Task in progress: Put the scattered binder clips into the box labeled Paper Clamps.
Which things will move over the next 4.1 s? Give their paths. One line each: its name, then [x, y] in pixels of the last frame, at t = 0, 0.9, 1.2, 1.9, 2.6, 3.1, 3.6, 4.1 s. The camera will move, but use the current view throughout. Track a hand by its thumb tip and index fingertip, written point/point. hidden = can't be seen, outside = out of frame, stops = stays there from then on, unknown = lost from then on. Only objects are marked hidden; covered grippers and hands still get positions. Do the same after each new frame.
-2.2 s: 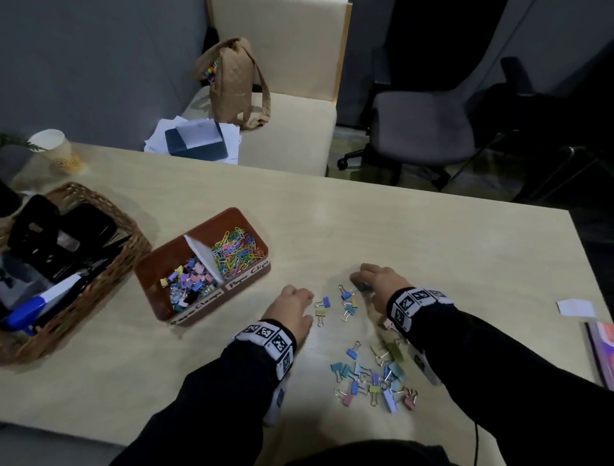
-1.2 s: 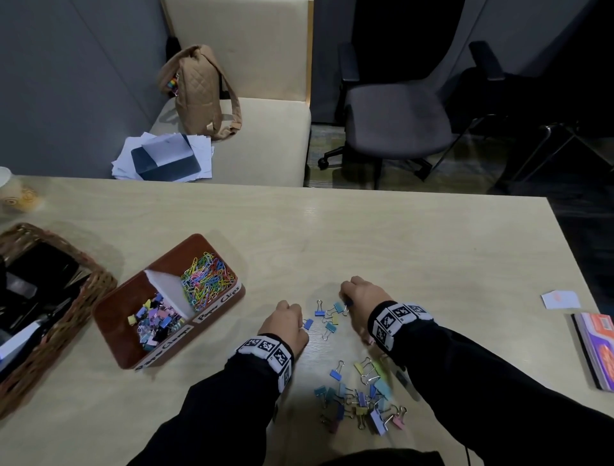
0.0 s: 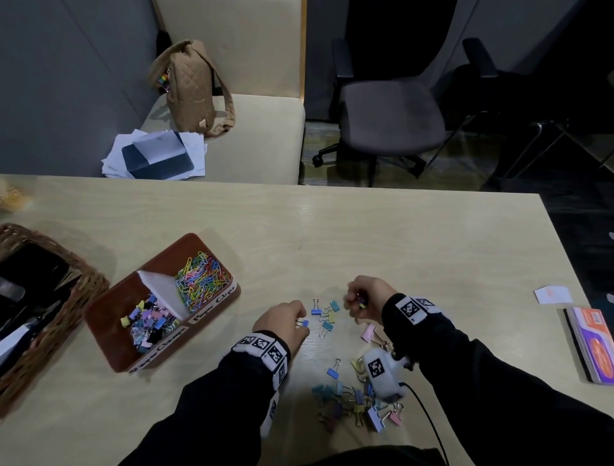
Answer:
small blue binder clip: [304, 323] [317, 312] [310, 311] [198, 325] hidden hidden hidden hidden
small teal binder clip: [334, 306] hidden hidden [266, 317] hidden hidden hidden hidden
left hand: [307, 323]/[304, 311] [312, 312]/[323, 297] [313, 311]/[304, 304] [193, 310]/[200, 319] [106, 315]/[128, 311] [288, 343]/[291, 345] [347, 372]/[354, 362] [360, 359]/[372, 352]
right hand: [347, 289]/[352, 300] [349, 320]/[357, 316] [353, 309]/[358, 308] [246, 316]/[244, 321] [149, 306]/[145, 308] [349, 325]/[341, 322] [375, 332]/[369, 327] [403, 355]/[384, 322]

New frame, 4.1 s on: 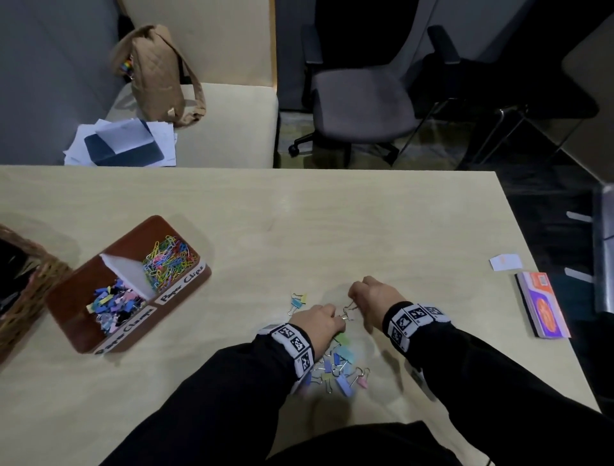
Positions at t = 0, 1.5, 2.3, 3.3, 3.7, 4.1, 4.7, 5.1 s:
large lime binder clip: [341, 338] hidden [103, 329] stops
large pink binder clip: [349, 309] [165, 302] [121, 320] stops
left hand: [329, 330]/[341, 323] [72, 307]/[83, 305] [262, 343]/[264, 341] [294, 351]/[288, 336] [276, 350]/[279, 331] [263, 339]/[271, 334] [257, 330]/[263, 331] [294, 352]/[287, 332]
right hand: [370, 324]/[352, 295] [144, 304]/[132, 296] [315, 299]/[292, 289] [324, 331]/[310, 314] [325, 330]/[314, 316] [329, 338]/[314, 317] [324, 324]/[314, 311] [318, 324]/[324, 313]

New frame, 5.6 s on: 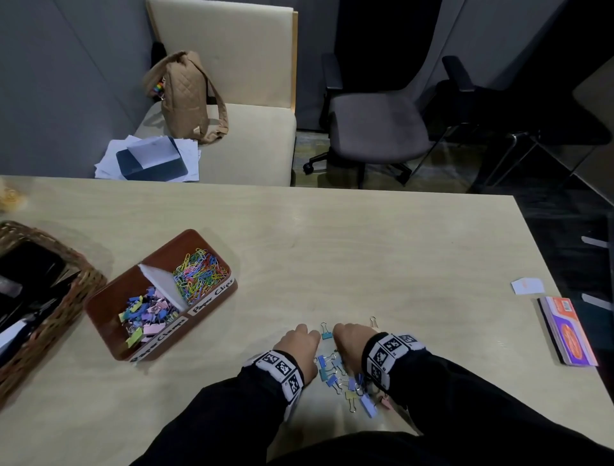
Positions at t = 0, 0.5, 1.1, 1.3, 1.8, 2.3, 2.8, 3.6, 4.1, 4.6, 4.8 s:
small teal binder clip: [326, 334] [326, 334] [337, 333] [311, 330] [227, 317] hidden hidden hidden hidden hidden hidden
large mint binder clip: [370, 373] [370, 373] [370, 373] [370, 373] hidden hidden hidden hidden [307, 333] [167, 301] hidden
left hand: [310, 358]/[312, 342] [304, 342]/[306, 347] [336, 330]/[322, 327] [325, 327]/[320, 328] [225, 310]/[232, 323] [113, 307]/[134, 301] [221, 333]/[226, 335] [324, 372]/[329, 362] [283, 359]/[274, 361] [132, 323]/[121, 326] [130, 323]/[116, 314]
right hand: [350, 360]/[343, 343] [410, 319]/[391, 302] [374, 333]/[381, 329] [380, 318]/[378, 326] [287, 299]/[274, 307] [153, 308]/[143, 305] [282, 340]/[270, 340] [382, 386]/[369, 368] [317, 338]/[312, 336] [175, 327]/[162, 307] [174, 315]/[161, 299]

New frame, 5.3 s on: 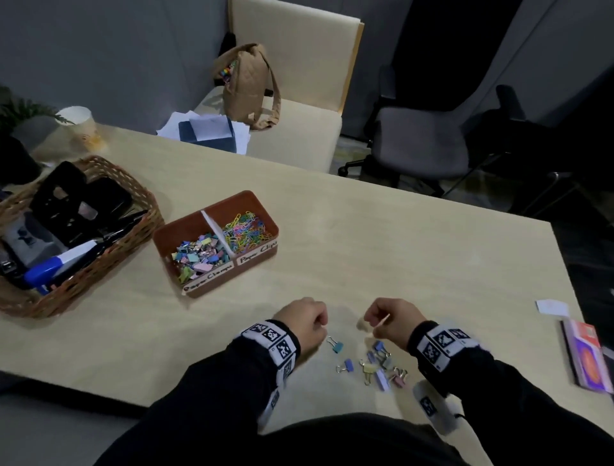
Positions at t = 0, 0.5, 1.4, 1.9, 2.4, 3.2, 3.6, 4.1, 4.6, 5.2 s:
large lavender binder clip: [382, 380] [382, 380] [382, 380] [382, 380] [382, 380] [382, 380] [382, 380] [382, 380] [382, 380] [380, 347]
yellow binder clip: [368, 370] [368, 370] [368, 370] [368, 370] [368, 370] [368, 370] [368, 370] [358, 359] stops
pink binder clip: [398, 380] [402, 366] [410, 340] hidden hidden hidden hidden hidden hidden hidden
light blue binder clip: hidden hidden [373, 342] [373, 342] [373, 342] [370, 337] [366, 331] [416, 337] hidden hidden
small blue binder clip: [348, 365] [349, 350] [348, 343] hidden hidden hidden hidden hidden hidden hidden
left hand: [322, 325]/[325, 323] [336, 343]/[343, 339] [351, 344]/[344, 332] [349, 340]/[343, 333] [354, 313]/[347, 328] [357, 349]/[350, 342] [332, 333]/[326, 334] [351, 342]/[353, 349] [355, 342]/[359, 347] [340, 337]/[352, 337]
right hand: [380, 334]/[370, 326] [400, 375]/[390, 363] [401, 317]/[401, 332] [378, 343]/[384, 334] [418, 323]/[414, 328] [369, 340]/[375, 329] [363, 336]/[369, 333] [418, 335]/[406, 327] [387, 334]/[397, 341] [388, 369]/[376, 361]

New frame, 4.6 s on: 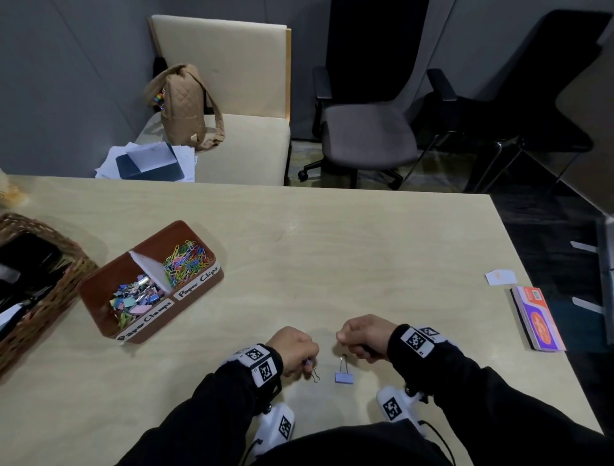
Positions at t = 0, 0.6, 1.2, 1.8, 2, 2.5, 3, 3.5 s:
brown divided box with labels: [151, 282] [151, 282] [151, 282] [151, 282] [151, 282] [151, 282] [151, 273] [209, 273]
large lavender binder clip: [343, 378] [335, 354] [338, 356] [291, 315] [224, 275] hidden hidden hidden
yellow binder clip: [314, 372] [311, 371] [309, 376] [233, 322] hidden hidden hidden hidden
left hand: [308, 356]/[308, 361] [292, 353]/[305, 350] [303, 367]/[308, 364] [239, 327]/[231, 330] [170, 302]/[170, 300] [83, 285]/[103, 290] [143, 308]/[146, 305] [187, 306]/[204, 296]
right hand: [337, 340]/[347, 345] [347, 374]/[334, 368] [360, 363]/[338, 363] [291, 321]/[298, 320] [220, 288]/[229, 294] [113, 268]/[128, 271] [166, 289]/[170, 290] [259, 303]/[242, 287]

